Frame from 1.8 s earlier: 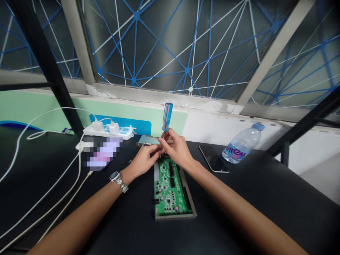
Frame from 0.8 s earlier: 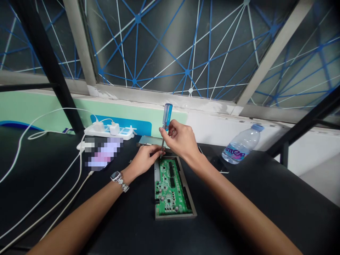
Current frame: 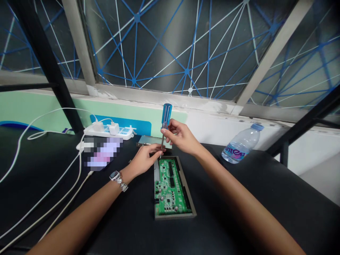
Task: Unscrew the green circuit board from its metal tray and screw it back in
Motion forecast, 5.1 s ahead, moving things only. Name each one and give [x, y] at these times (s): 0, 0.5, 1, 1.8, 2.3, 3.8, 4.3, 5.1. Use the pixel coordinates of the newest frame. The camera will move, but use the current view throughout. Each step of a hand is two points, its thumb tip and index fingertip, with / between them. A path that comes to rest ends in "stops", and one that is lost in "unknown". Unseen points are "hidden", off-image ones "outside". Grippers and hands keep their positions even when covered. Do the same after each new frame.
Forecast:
right hand: [162, 130]/[167, 132] [161, 129]/[171, 136] [162, 129]/[170, 134] [160, 130]/[172, 134] [163, 130]/[169, 134] [160, 140]/[164, 141] [161, 140]/[160, 140] [161, 142]/[161, 141]

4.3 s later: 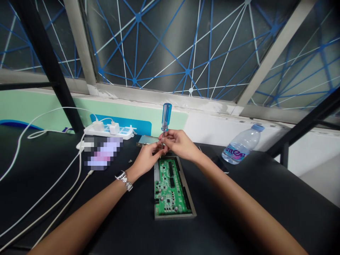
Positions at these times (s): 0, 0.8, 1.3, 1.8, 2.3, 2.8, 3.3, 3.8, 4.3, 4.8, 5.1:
blue-handled screwdriver: [165, 127] [165, 128] [167, 128] [166, 128] [168, 129] [165, 128] [167, 128] [176, 124] [205, 154] [204, 156] [204, 157]
small screw: hidden hidden hidden hidden hidden hidden hidden [160, 158] [161, 160] [163, 163] [163, 165]
left hand: [166, 150]/[166, 152] [164, 150]/[166, 149] [167, 151]/[170, 151] [164, 150]/[165, 150] [169, 151]/[170, 152] [164, 150]/[164, 151] [168, 150]/[169, 153] [160, 148]/[162, 150] [161, 170]/[162, 168] [162, 165]/[163, 168] [161, 165]/[163, 167]
right hand: [161, 140]/[160, 140] [161, 142]/[161, 141] [161, 140]/[165, 140] [162, 141]/[162, 139] [159, 139]/[164, 141] [161, 139]/[161, 140] [159, 142]/[164, 143] [169, 135]/[168, 137] [188, 156]/[196, 155] stops

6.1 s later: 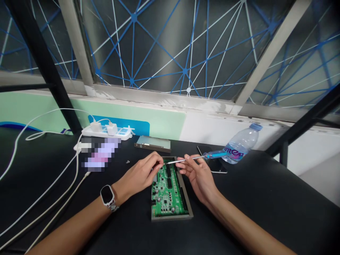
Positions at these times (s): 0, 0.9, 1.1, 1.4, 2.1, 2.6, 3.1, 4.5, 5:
blue-handled screwdriver: [202, 157] [201, 156] [200, 157] [199, 156] [202, 152] [186, 169] [176, 157] stops
green circuit board: [168, 188] [168, 188] [168, 188] [168, 188] [168, 188] [168, 188] [168, 188] [154, 192] [154, 174]
small screw: [162, 166] [129, 161] [129, 161] [129, 162] hidden hidden hidden hidden hidden
left hand: [160, 165]/[163, 167] [127, 161]/[129, 163] [127, 161]/[132, 159] [128, 164]/[132, 161] [144, 155]/[146, 154] [160, 156]/[163, 158] [159, 156]/[162, 157] [157, 148]/[157, 154] [146, 130]/[154, 134]
right hand: [185, 156]/[189, 159] [184, 157]/[188, 158] [184, 157]/[188, 159] [183, 158]/[187, 160] [189, 152]/[191, 155] [185, 171]/[185, 172] [183, 167]/[185, 171] [156, 178]/[160, 180] [157, 161]/[161, 170]

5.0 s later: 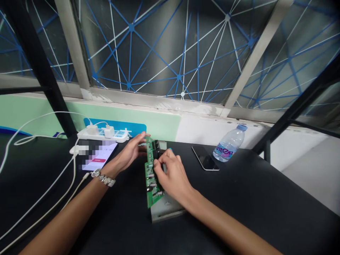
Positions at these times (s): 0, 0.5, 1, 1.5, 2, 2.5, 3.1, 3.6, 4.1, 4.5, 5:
green circuit board: [154, 172] [165, 163] [163, 161] [163, 157] [158, 158] [159, 162] [158, 159] [163, 159] [165, 157] [162, 159] [163, 162]
left hand: [145, 132]/[152, 136] [164, 153]/[165, 145] [163, 150]/[163, 143] [159, 149]/[160, 140] [146, 151]/[151, 136] [155, 154]/[161, 144] [159, 155]/[164, 146] [162, 156]/[164, 144] [152, 155]/[158, 142] [152, 164]/[160, 153] [160, 184]/[175, 168]
right hand: [156, 161]/[159, 169] [171, 161]/[168, 162] [168, 190]/[170, 180] [172, 178]/[176, 174] [173, 176]/[175, 173] [167, 177]/[168, 176] [167, 166]/[161, 159] [160, 178]/[162, 163] [171, 163]/[172, 162] [172, 161]/[169, 158] [173, 162]/[168, 148]

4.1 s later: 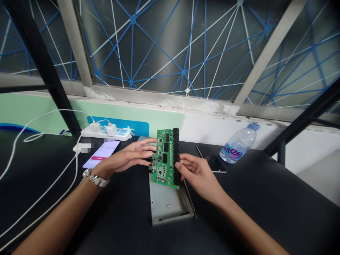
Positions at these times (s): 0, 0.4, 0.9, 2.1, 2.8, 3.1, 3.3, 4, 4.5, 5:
green circuit board: [166, 158] [163, 160] [164, 164] [165, 157] [165, 152] [168, 149] [165, 170] [161, 167] [159, 170] [157, 169]
left hand: [153, 155]/[160, 141] [153, 165]/[162, 153] [160, 188]/[178, 170] [155, 156]/[151, 153] [154, 156]/[147, 156] [145, 143]/[149, 146] [150, 150]/[148, 151] [163, 160]/[167, 151] [168, 162]/[171, 149] [163, 156]/[168, 148]
right hand: [174, 164]/[175, 163] [174, 162]/[172, 159] [176, 163]/[170, 148] [175, 169]/[175, 172] [177, 159]/[178, 159] [177, 159]/[177, 157] [182, 166]/[176, 152] [162, 207]/[168, 152] [153, 217]/[166, 156] [154, 220]/[167, 155]

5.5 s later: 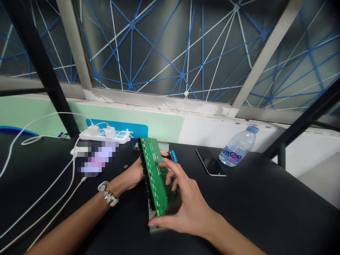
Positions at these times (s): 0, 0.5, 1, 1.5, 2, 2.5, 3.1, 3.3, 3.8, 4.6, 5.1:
green circuit board: [155, 175] [164, 158] [165, 169] [164, 173] [162, 170] [162, 171] [163, 164] [164, 161] [165, 156] [168, 176] [164, 171]
left hand: [161, 159]/[167, 155] [156, 156]/[154, 154] [158, 157]/[161, 144] [161, 162]/[163, 146] [160, 159]/[161, 145] [161, 160]/[161, 144] [155, 152]/[155, 138] [149, 150]/[151, 134] [150, 152]/[149, 160] [155, 167]/[158, 152] [159, 161]/[162, 141]
right hand: [152, 228]/[165, 160] [172, 182]/[172, 152] [171, 170]/[164, 158] [167, 175]/[160, 161] [164, 175]/[160, 162] [170, 173]/[169, 176] [173, 172]/[177, 174] [177, 166]/[181, 170] [176, 163]/[176, 167] [178, 166]/[174, 159] [167, 185]/[174, 151]

